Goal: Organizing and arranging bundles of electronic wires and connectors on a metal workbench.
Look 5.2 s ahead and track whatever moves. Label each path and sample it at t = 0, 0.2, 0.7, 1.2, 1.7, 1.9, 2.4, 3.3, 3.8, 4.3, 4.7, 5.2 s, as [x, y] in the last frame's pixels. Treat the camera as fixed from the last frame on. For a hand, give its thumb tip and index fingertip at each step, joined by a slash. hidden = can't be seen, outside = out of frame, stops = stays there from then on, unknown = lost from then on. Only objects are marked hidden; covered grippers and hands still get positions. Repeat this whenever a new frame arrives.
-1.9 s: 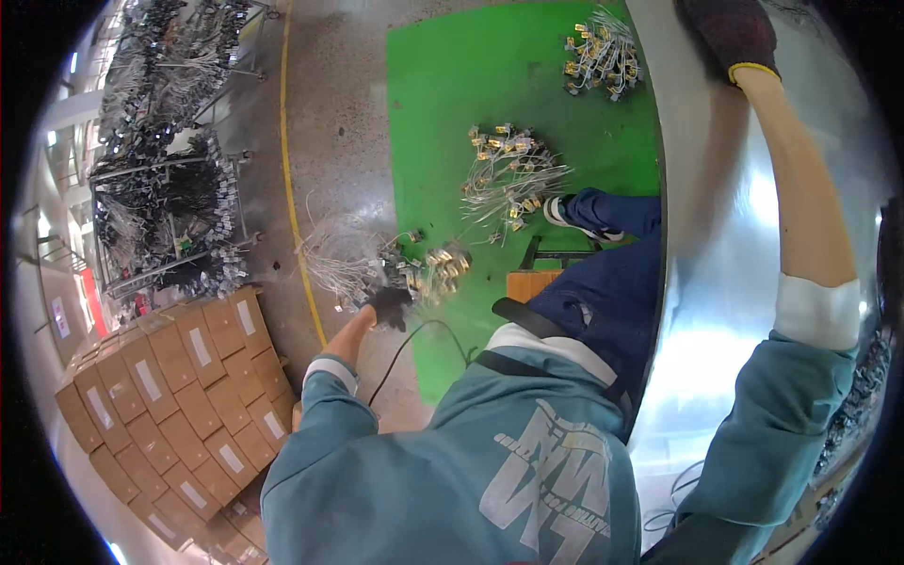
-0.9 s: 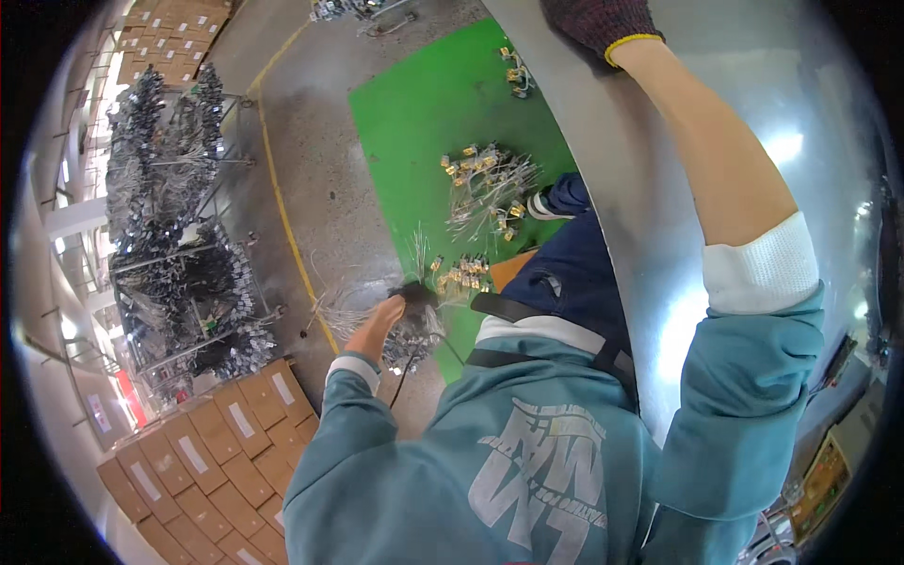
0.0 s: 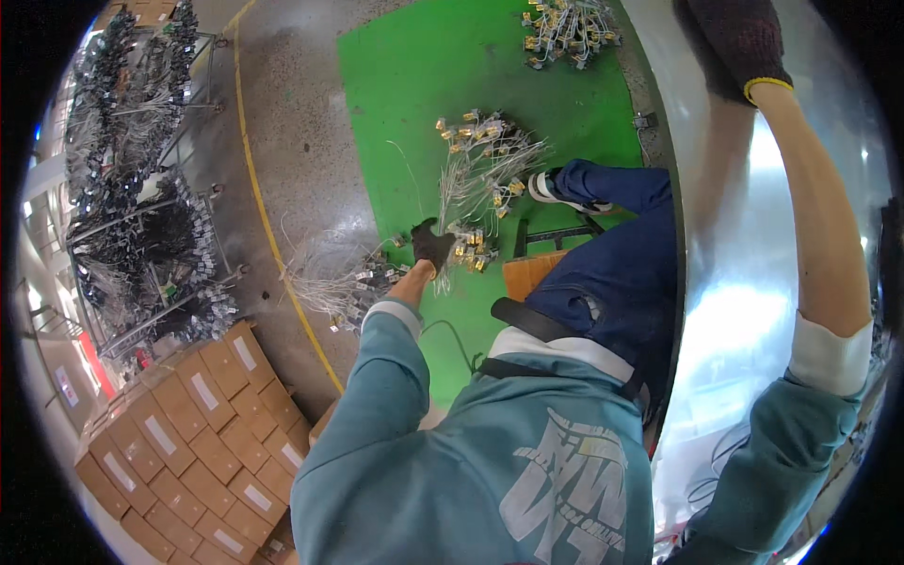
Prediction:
bundle of grey wires with yellow and grey connectors: [458, 250] [458, 250] [464, 253] [461, 293] [452, 285] [442, 258] [436, 259] [448, 293] [419, 298] [292, 231] [278, 137] [104, 225]
left hand: [454, 240]/[437, 223] [451, 234]/[417, 221] [461, 249]/[471, 250] [465, 293]/[468, 308] [450, 287]/[453, 293] [448, 290]/[445, 288] [441, 256]/[430, 272] [438, 293]/[443, 306] [399, 321]/[395, 317] [195, 253]/[210, 226] [212, 103]/[230, 75] unknown
right hand: outside outside outside outside outside outside outside outside outside [699, 12]/outside [707, 52]/[702, 35] [669, 54]/[665, 21]

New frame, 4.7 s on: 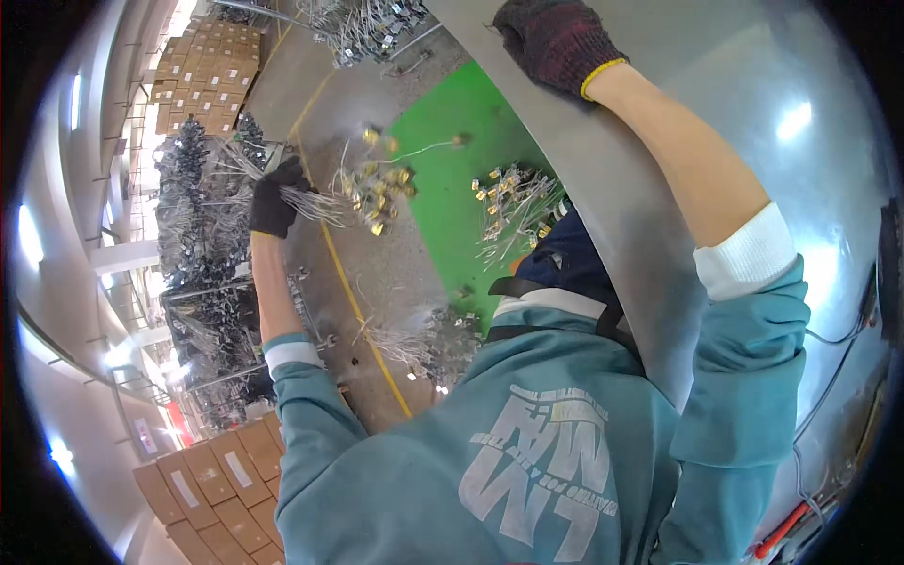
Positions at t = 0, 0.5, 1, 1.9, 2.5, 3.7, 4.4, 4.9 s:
bundle of grey wires with yellow and grey connectors: [332, 198] [216, 239] [148, 110] outside hidden hidden hidden hidden
left hand: [285, 177]/[294, 161] [115, 209]/[124, 177] unknown
right hand: [513, 32]/[511, 24] [502, 51]/[497, 32] [415, 13]/outside unknown

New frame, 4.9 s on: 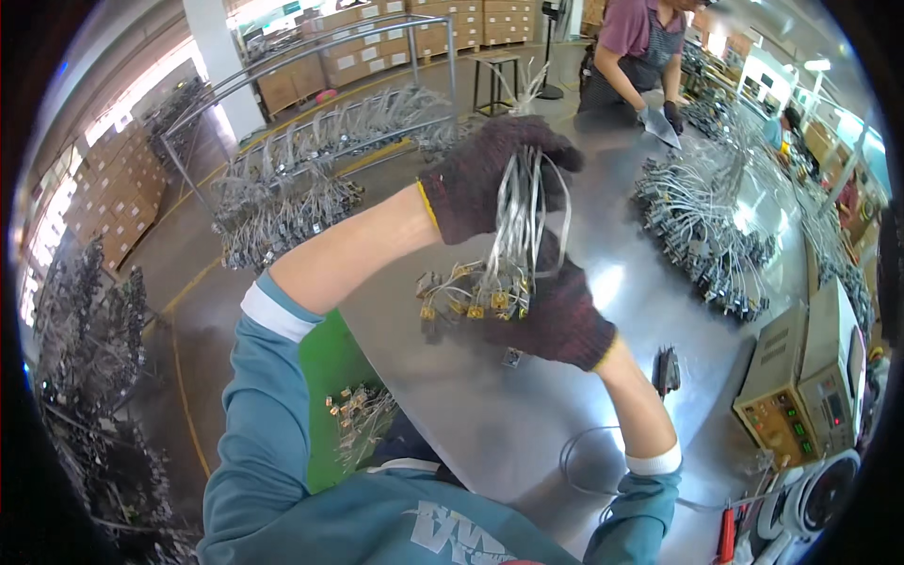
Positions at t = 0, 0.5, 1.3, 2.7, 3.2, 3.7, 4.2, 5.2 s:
bundle of grey wires with yellow and grey connectors: [511, 247] [531, 229] [564, 275] [571, 285] [586, 274] [581, 270] [576, 270] [567, 275]
left hand: [562, 140]/[576, 164] [611, 195]/[632, 206] [509, 245]/[502, 279] [544, 234]/[540, 243] [545, 222]/[545, 222] [546, 219]/[540, 222] [542, 218]/[541, 221] [535, 214]/[534, 215]
right hand: [487, 317]/[502, 240] [534, 271]/[530, 253] [486, 307]/[491, 285] [556, 357]/[567, 337] [658, 358]/[671, 338] [662, 344]/[673, 315] [662, 339]/[673, 298] [612, 376]/[647, 313]

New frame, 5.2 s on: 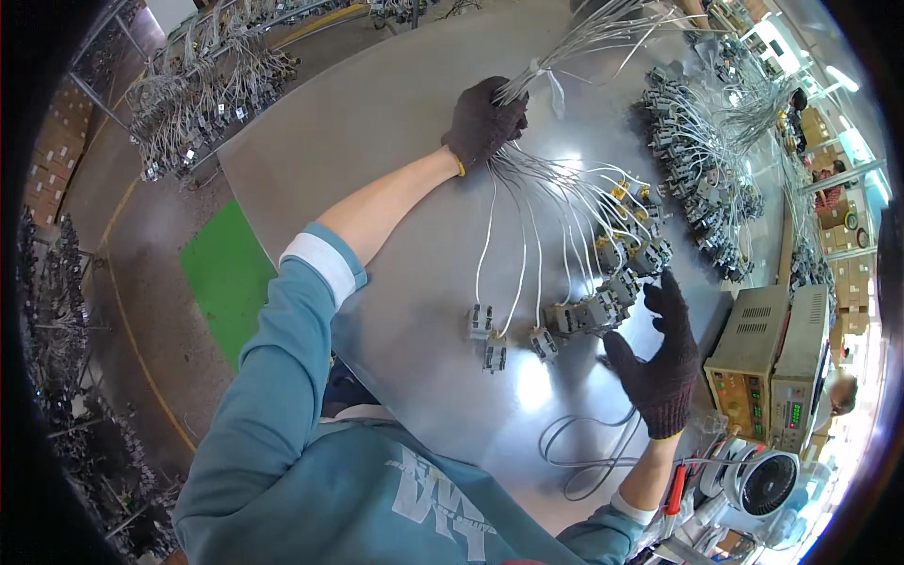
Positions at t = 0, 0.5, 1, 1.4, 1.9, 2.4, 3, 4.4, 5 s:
bundle of grey wires with yellow and grey connectors: [554, 184] [549, 185] [542, 195] [543, 198] [550, 184] [551, 189] [545, 193] [539, 202] [537, 204]
left hand: [523, 101]/[520, 101] [526, 101]/[522, 98] [526, 105]/[525, 105] [537, 111]/[535, 113] [543, 119]/[539, 118] [543, 116]/[540, 118] stops
right hand: [608, 337]/[663, 272] [589, 315]/[632, 262] [476, 356]/[500, 297] [549, 340]/[595, 281] [543, 341]/[577, 288] [613, 315]/[632, 281] [569, 357]/[571, 334] [592, 308]/[632, 274] [582, 322]/[580, 299]

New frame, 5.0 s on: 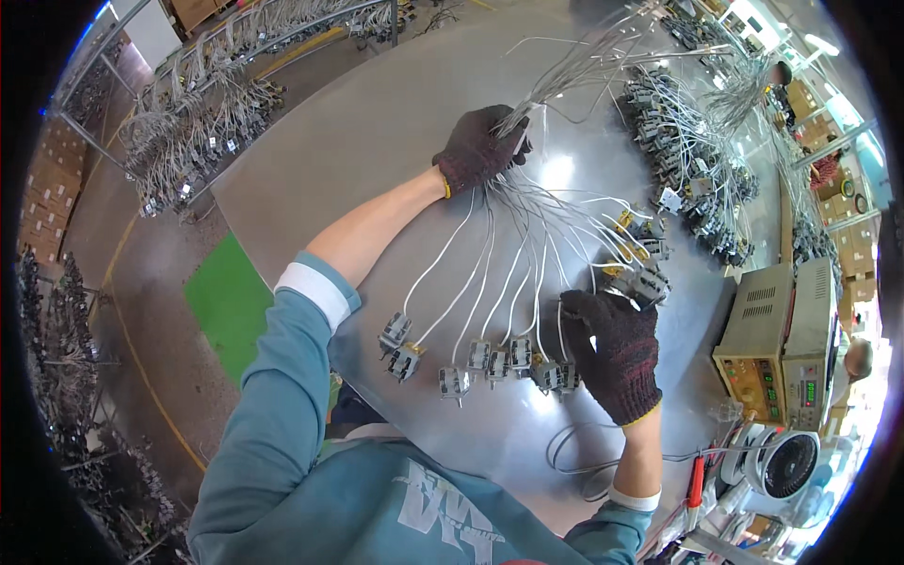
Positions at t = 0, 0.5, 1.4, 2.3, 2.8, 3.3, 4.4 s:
bundle of grey wires with yellow and grey connectors: [525, 212] [524, 222] [513, 227] [513, 229] [513, 226] [514, 228] [514, 220]
left hand: [522, 129]/[522, 132] [526, 146]/[528, 139] [521, 149]/[524, 150] [531, 149]/[525, 146] [528, 149]/[533, 150] [532, 146]/[534, 150] [526, 135]/[529, 142]
right hand: [581, 325]/[576, 303] [613, 359]/[617, 336] [611, 363]/[619, 340] [629, 339]/[633, 318] [652, 333]/[668, 297] [629, 344]/[653, 309] [579, 359]/[592, 322]

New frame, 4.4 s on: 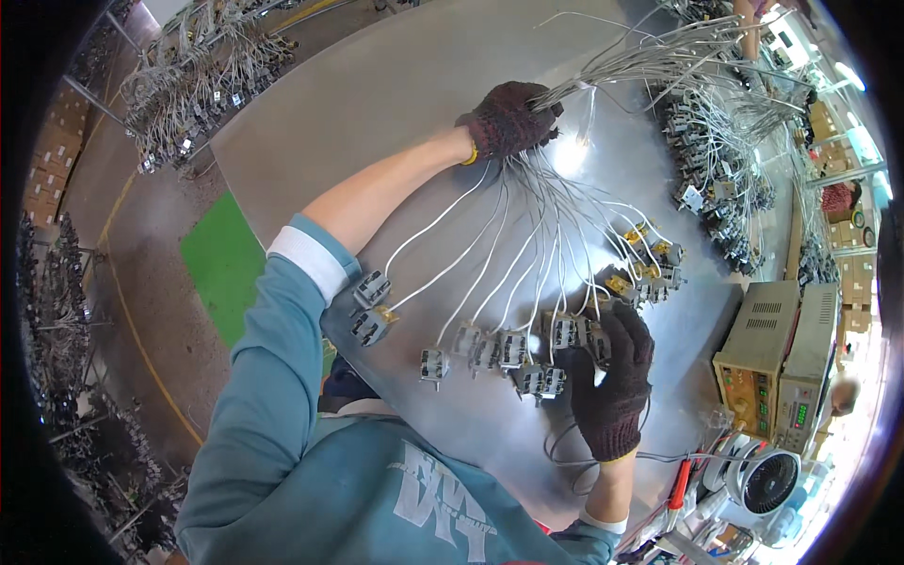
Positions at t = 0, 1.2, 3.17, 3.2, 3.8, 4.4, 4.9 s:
left hand: [556, 110]/[557, 118] [557, 109]/[555, 121] [558, 117]/[554, 120] [558, 116]/[553, 121] [561, 114]/[558, 125] [568, 122]/[572, 127] [556, 137]/[573, 122]
right hand: [589, 352]/[609, 316] [614, 342]/[613, 301] [655, 287]/[653, 279] [653, 290]/[652, 287] [633, 269]/[634, 236] [636, 278]/[650, 270] [644, 301]/[653, 294]

